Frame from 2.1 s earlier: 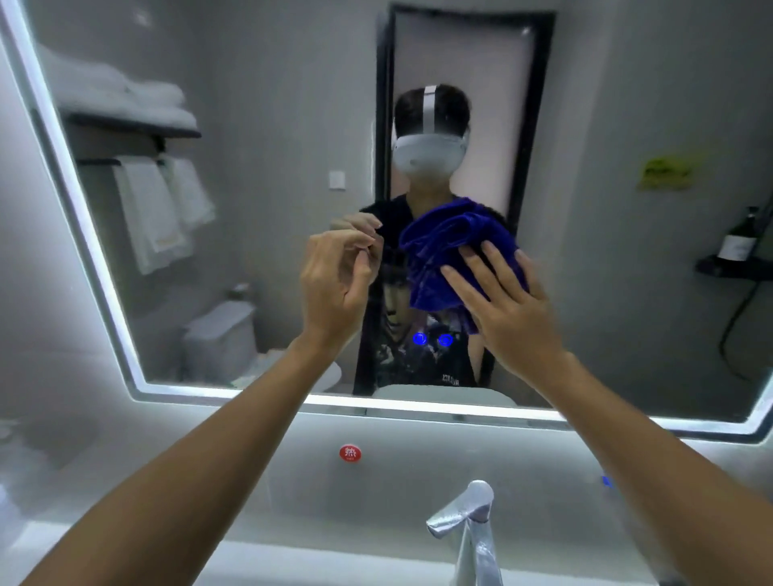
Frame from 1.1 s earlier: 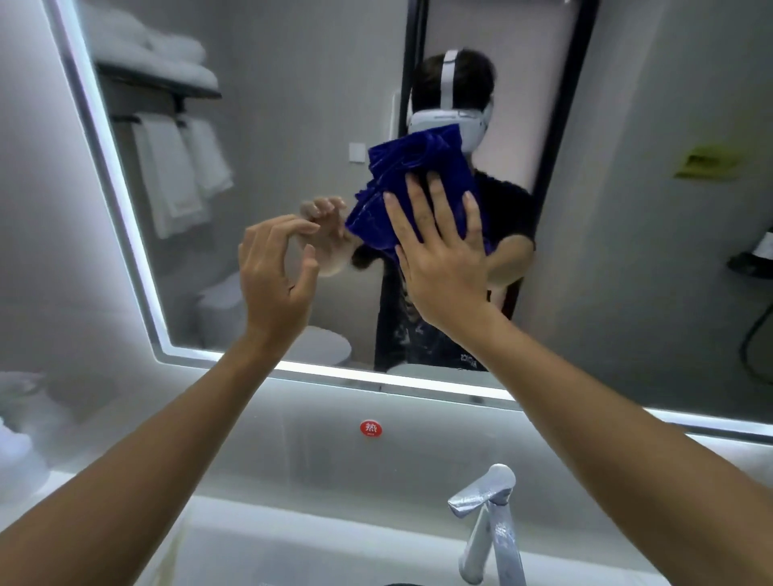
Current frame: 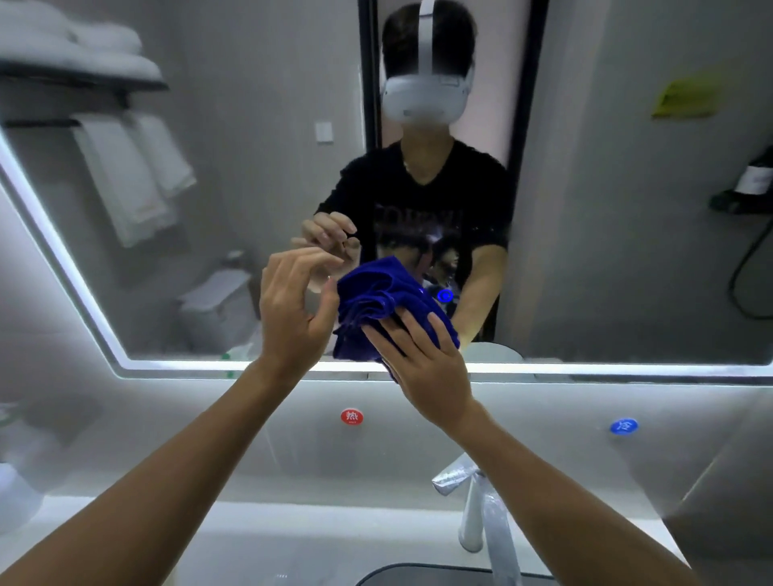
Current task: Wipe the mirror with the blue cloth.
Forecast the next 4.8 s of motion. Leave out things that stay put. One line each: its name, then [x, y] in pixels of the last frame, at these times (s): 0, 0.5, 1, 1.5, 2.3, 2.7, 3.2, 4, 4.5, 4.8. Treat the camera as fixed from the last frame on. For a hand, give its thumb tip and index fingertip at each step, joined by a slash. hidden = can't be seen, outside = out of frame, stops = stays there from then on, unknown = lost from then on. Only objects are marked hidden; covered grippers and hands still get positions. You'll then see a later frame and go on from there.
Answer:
blue cloth: [389, 309] [510, 341] [611, 316] [535, 256] [596, 112] [581, 307] [723, 48] [685, 259] [713, 321] outside
left hand: [327, 275]/[332, 263] [402, 280]/[407, 271] [482, 278]/[491, 272] [455, 273]/[464, 260] [490, 118]/[502, 80] [545, 308]/[560, 287] [679, 103]/[695, 55] [642, 309]/[655, 286] [673, 340]/[698, 322] [697, 331]/[723, 313]
right hand: [391, 342]/[375, 317] [518, 366]/[502, 347] [605, 343]/[605, 316] [516, 296]/[519, 262] [561, 178]/[580, 112] [559, 349]/[567, 310] [677, 105]/[718, 25] [643, 297]/[681, 254] [688, 344]/[711, 314] outside

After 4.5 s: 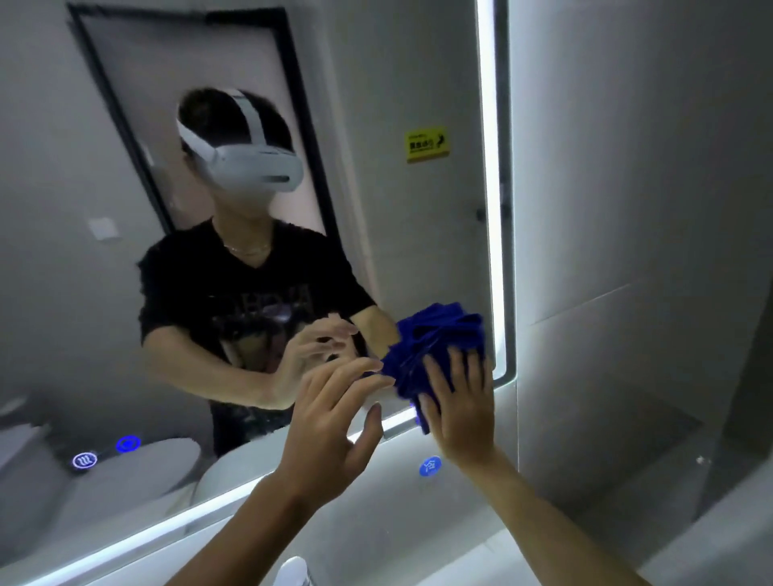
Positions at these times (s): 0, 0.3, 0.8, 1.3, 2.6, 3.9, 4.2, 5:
blue cloth: [435, 350] [484, 301] [403, 158] outside outside outside outside outside
left hand: [376, 400]/[387, 376] [386, 388]/[395, 365] [185, 339]/[192, 312] outside unknown
right hand: [425, 379]/[431, 345] [476, 322]/[491, 283] [390, 195]/[408, 138] outside outside outside outside outside

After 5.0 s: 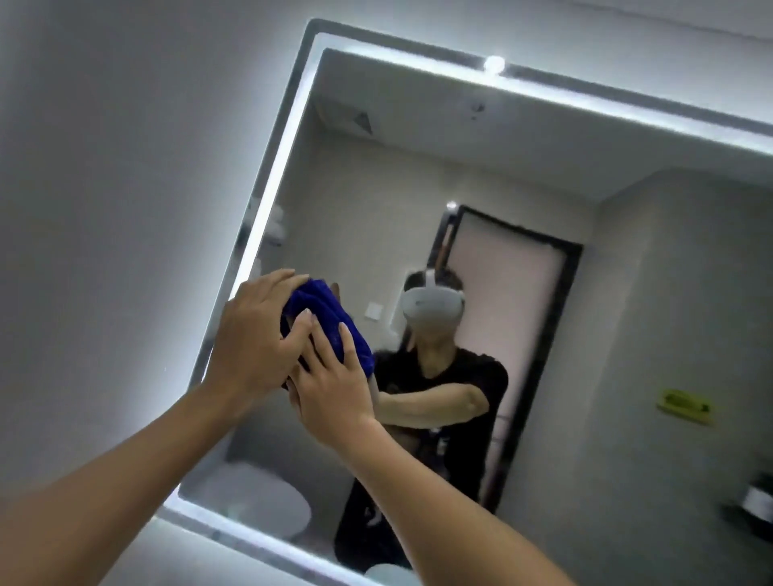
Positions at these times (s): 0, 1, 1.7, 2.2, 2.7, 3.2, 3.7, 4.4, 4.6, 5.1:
blue cloth: [326, 324] [412, 548] outside outside [748, 558] [475, 424] [504, 396] outside outside [651, 390]
left hand: [304, 309]/[305, 275] [408, 481]/[415, 465] outside outside outside/[675, 568] [418, 474]/[422, 437] [496, 447]/[491, 410] outside [751, 537]/[758, 513] [465, 445]/[471, 422]
right hand: [291, 381]/[289, 334] outside/[386, 556] outside outside [715, 579]/[732, 542] [448, 452]/[452, 413] [488, 426]/[482, 388] outside outside [597, 398]/[630, 359]

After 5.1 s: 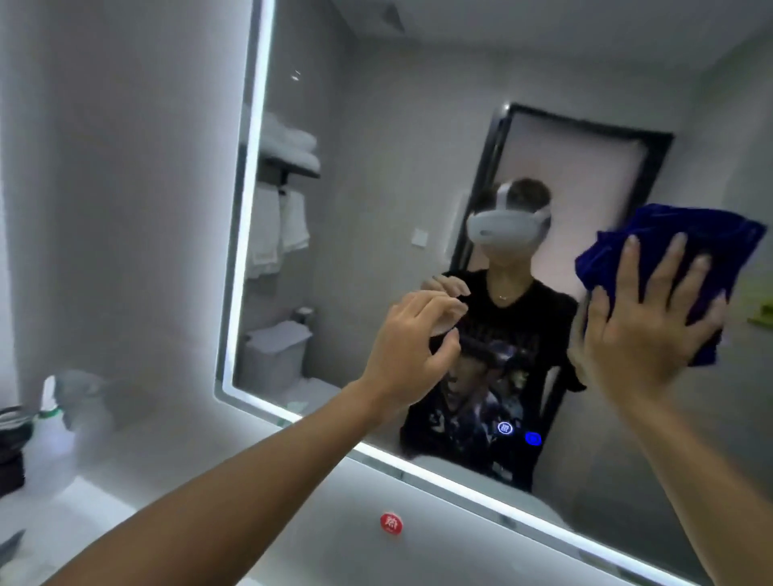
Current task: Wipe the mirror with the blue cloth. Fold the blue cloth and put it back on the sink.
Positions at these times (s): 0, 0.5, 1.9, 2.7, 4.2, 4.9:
blue cloth: [670, 272] [351, 195] [539, 501] outside outside outside
left hand: [452, 333]/[459, 312] [254, 302]/[254, 289] [439, 478]/[447, 461] outside outside outside
right hand: [607, 287]/[648, 240] [324, 225]/[323, 181] [554, 530]/[512, 503] outside outside outside

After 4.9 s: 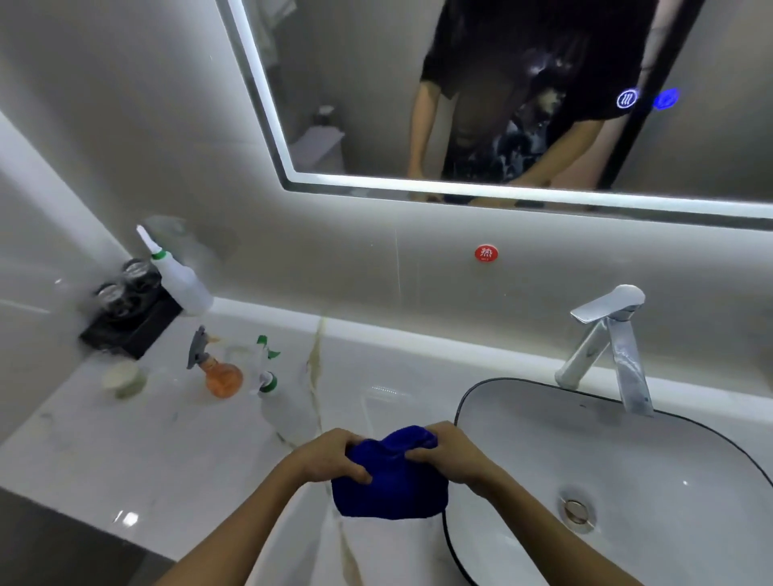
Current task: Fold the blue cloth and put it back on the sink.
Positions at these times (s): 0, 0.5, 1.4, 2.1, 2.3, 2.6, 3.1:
blue cloth: [390, 476] [352, 472] [381, 426] [371, 439] [370, 441] [364, 444] [366, 447]
left hand: [371, 480]/[378, 463] [326, 465]/[335, 463] [349, 423]/[364, 418] [336, 454]/[352, 446] [336, 456]/[350, 451] [321, 456]/[306, 456] [319, 416]/[298, 377]
right hand: [411, 454]/[417, 464] [373, 483]/[376, 476] [410, 438]/[402, 436] [396, 470]/[391, 457] [388, 474]/[388, 460] [377, 466]/[390, 451] [367, 475]/[390, 435]

